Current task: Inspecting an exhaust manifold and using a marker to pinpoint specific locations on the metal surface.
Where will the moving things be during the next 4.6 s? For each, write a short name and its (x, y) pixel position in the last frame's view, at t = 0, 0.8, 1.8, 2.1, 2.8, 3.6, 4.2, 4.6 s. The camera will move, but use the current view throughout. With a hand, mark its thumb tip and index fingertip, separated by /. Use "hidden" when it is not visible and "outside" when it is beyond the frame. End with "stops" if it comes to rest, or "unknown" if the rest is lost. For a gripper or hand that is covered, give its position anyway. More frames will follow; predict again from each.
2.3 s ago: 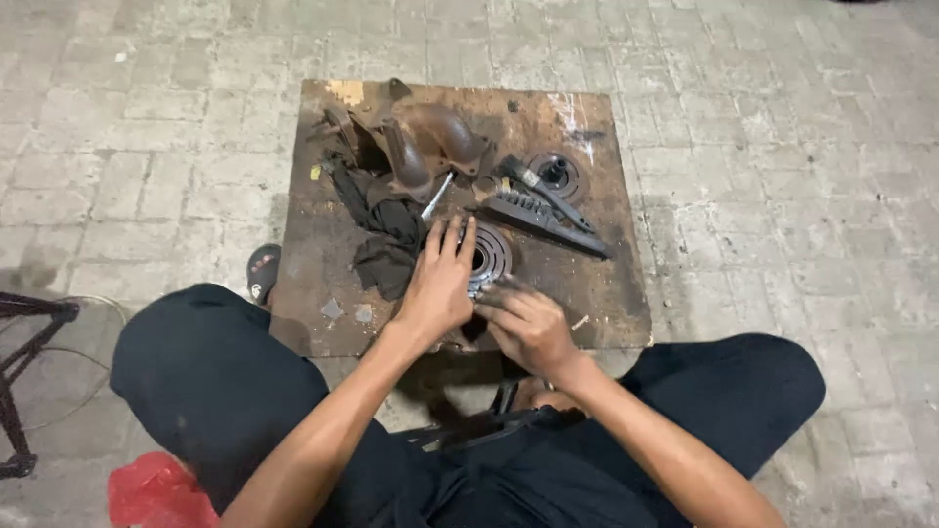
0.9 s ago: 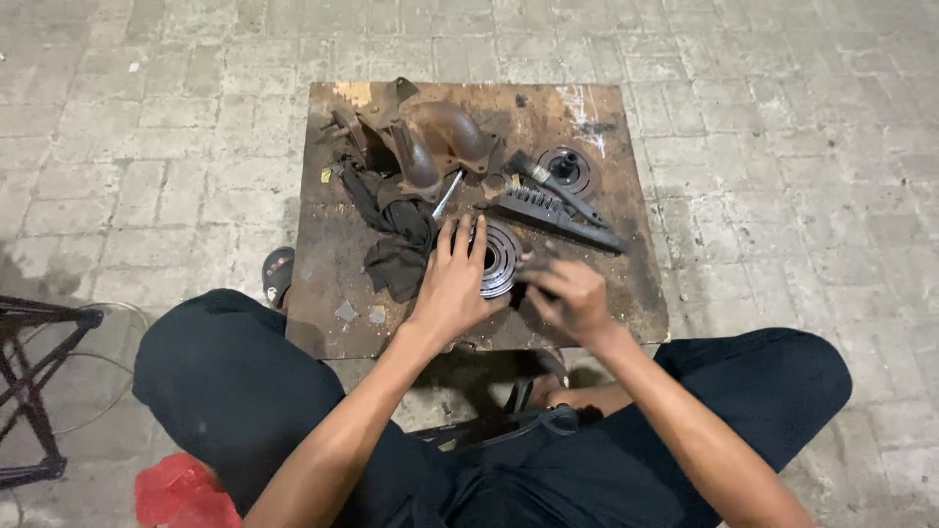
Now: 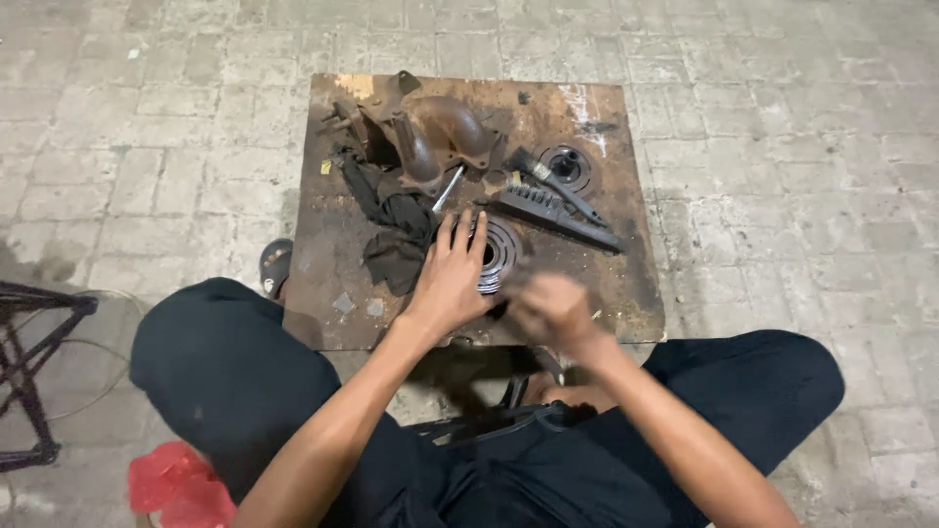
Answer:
small piece of sandpaper: (511, 285) (523, 260) (519, 260) (521, 259) (522, 261) (503, 291) (521, 270) (513, 285)
right hand: (506, 300)/(509, 297) (528, 274)/(515, 267) (523, 275)/(514, 269) (524, 271)/(512, 262) (529, 275)/(528, 273) (500, 304)/(494, 298) (518, 282)/(517, 282) (503, 300)/(507, 297)

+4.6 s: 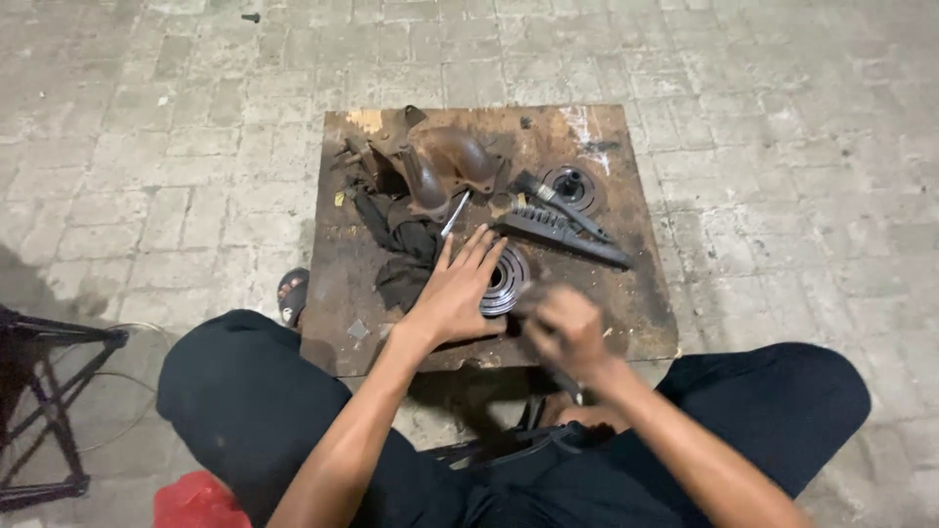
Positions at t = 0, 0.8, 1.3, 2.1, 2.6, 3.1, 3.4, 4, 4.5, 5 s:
small piece of sandpaper: (522, 298) (512, 306) (531, 276) (499, 319) (524, 281) (523, 292) (524, 281) (527, 277) (530, 288) (531, 278)
right hand: (513, 312)/(517, 310) (501, 323)/(499, 309) (531, 292)/(532, 280) (493, 339)/(495, 331) (521, 297)/(528, 288) (516, 308)/(520, 303) (520, 300)/(521, 294) (522, 294)/(521, 290) (536, 299)/(525, 295) (543, 289)/(532, 285)

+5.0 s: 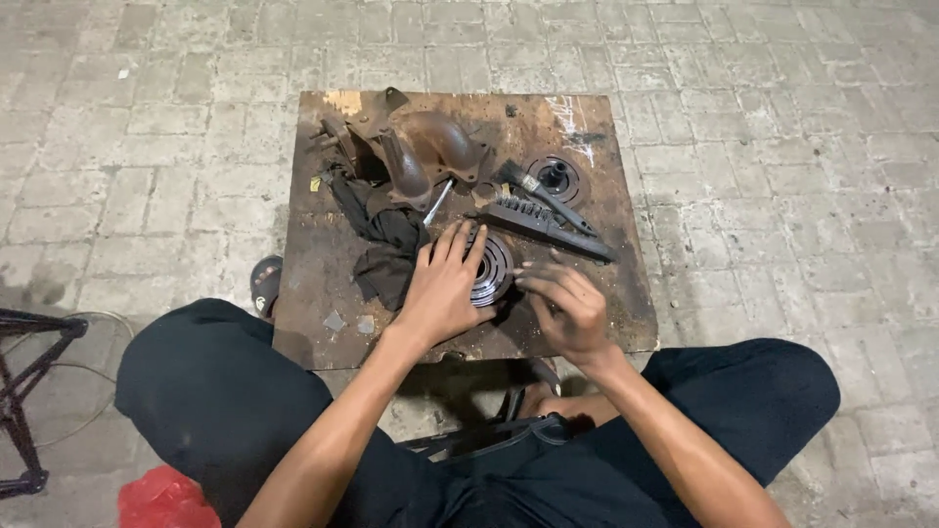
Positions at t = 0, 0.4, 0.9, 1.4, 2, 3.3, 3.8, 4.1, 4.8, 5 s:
small piece of sandpaper: (518, 273) (503, 286) (492, 301) (517, 269) (517, 276) (509, 281) (486, 306) (500, 283) (479, 312) (506, 273)
left hand: (488, 311)/(482, 230) (481, 312)/(483, 229) (474, 303)/(485, 228) (499, 308)/(489, 230) (498, 310)/(487, 232) (490, 309)/(490, 232) (463, 302)/(487, 230) (478, 311)/(486, 235) (458, 302)/(486, 234) (480, 309)/(487, 235)
right hand: (530, 284)/(519, 280) (506, 294)/(502, 286) (503, 312)/(490, 308) (522, 279)/(514, 271) (525, 287)/(517, 285) (515, 291)/(503, 283) (493, 318)/(481, 312) (515, 293)/(499, 285) (489, 327)/(477, 324) (514, 288)/(511, 287)

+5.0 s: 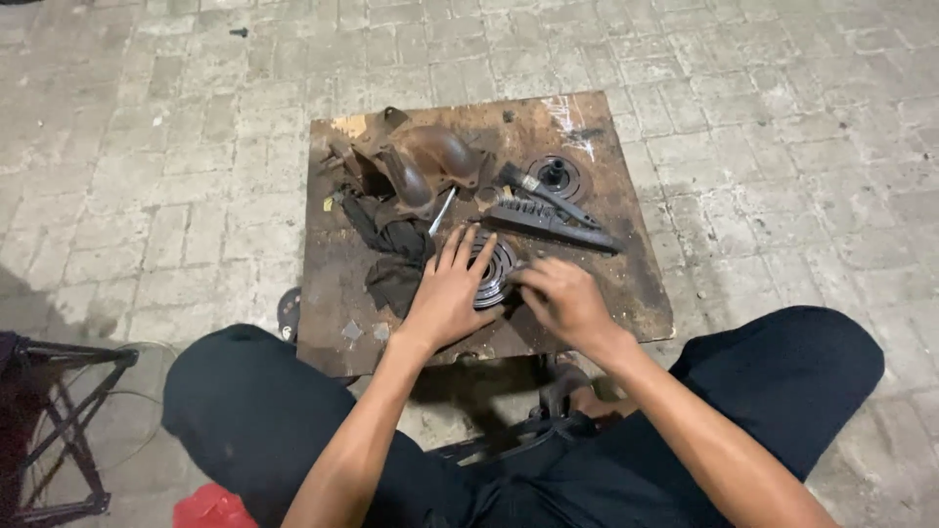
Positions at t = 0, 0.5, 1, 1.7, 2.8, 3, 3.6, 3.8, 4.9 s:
small piece of sandpaper: (514, 273) (507, 273) (503, 276) (518, 272) (497, 278) (499, 277) (505, 268) (487, 295) (494, 303)
right hand: (523, 287)/(519, 286) (521, 287)/(506, 282) (514, 288)/(499, 282) (528, 283)/(520, 275) (511, 294)/(500, 281) (512, 292)/(502, 279) (513, 286)/(500, 274) (502, 307)/(486, 299) (495, 325)/(493, 318)

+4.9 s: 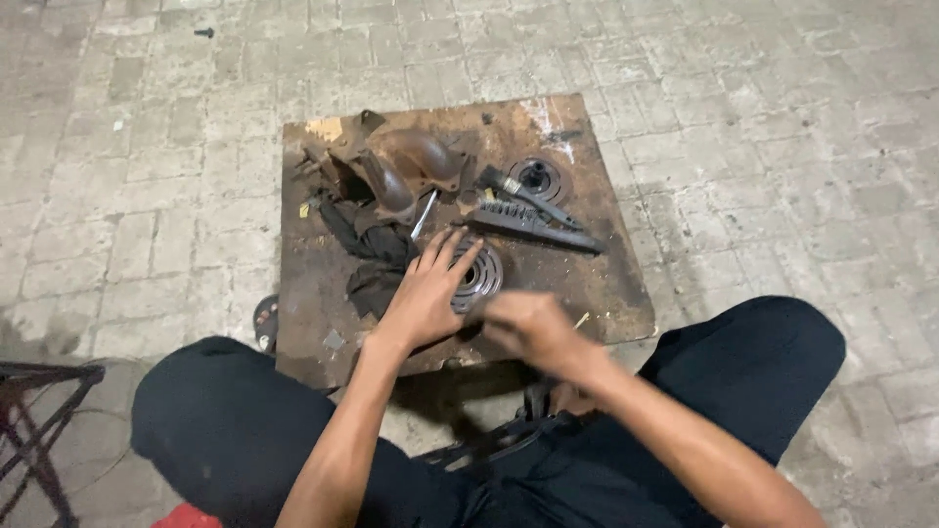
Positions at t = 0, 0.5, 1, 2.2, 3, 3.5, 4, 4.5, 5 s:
small piece of sandpaper: (480, 308) (508, 278) (485, 309) (499, 291) (477, 311) (509, 273) (480, 307) (484, 298) (494, 284)
right hand: (481, 330)/(479, 323) (508, 298)/(509, 289) (484, 330)/(486, 326) (495, 302)/(502, 303) (477, 330)/(479, 326) (508, 288)/(511, 284) (476, 329)/(477, 323) (481, 316)/(483, 311) (490, 306)/(492, 300)

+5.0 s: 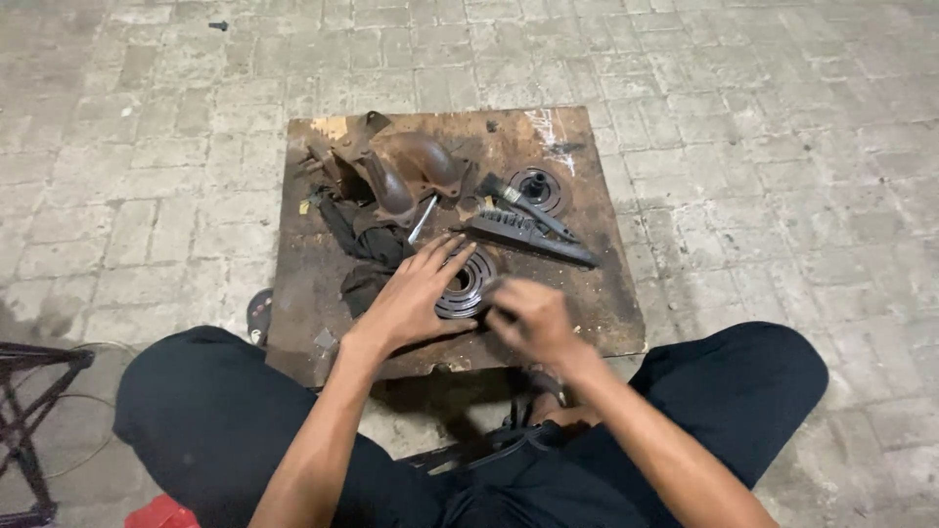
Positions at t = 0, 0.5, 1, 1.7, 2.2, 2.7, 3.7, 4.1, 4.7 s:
small piece of sandpaper: (490, 289) (467, 317) (497, 280) (506, 278) (500, 287) (505, 277) (502, 273) (501, 281) (512, 274)
left hand: (474, 330)/(472, 245) (451, 318)/(475, 246) (466, 326)/(479, 248) (486, 328)/(475, 246) (489, 314)/(459, 240) stops
right hand: (486, 311)/(487, 305) (467, 339)/(469, 336) (495, 296)/(499, 290) (515, 288)/(509, 275) (497, 292)/(509, 260) (502, 279)/(509, 265) (492, 277)/(500, 253) (475, 278)/(512, 255) (508, 274)/(513, 261)

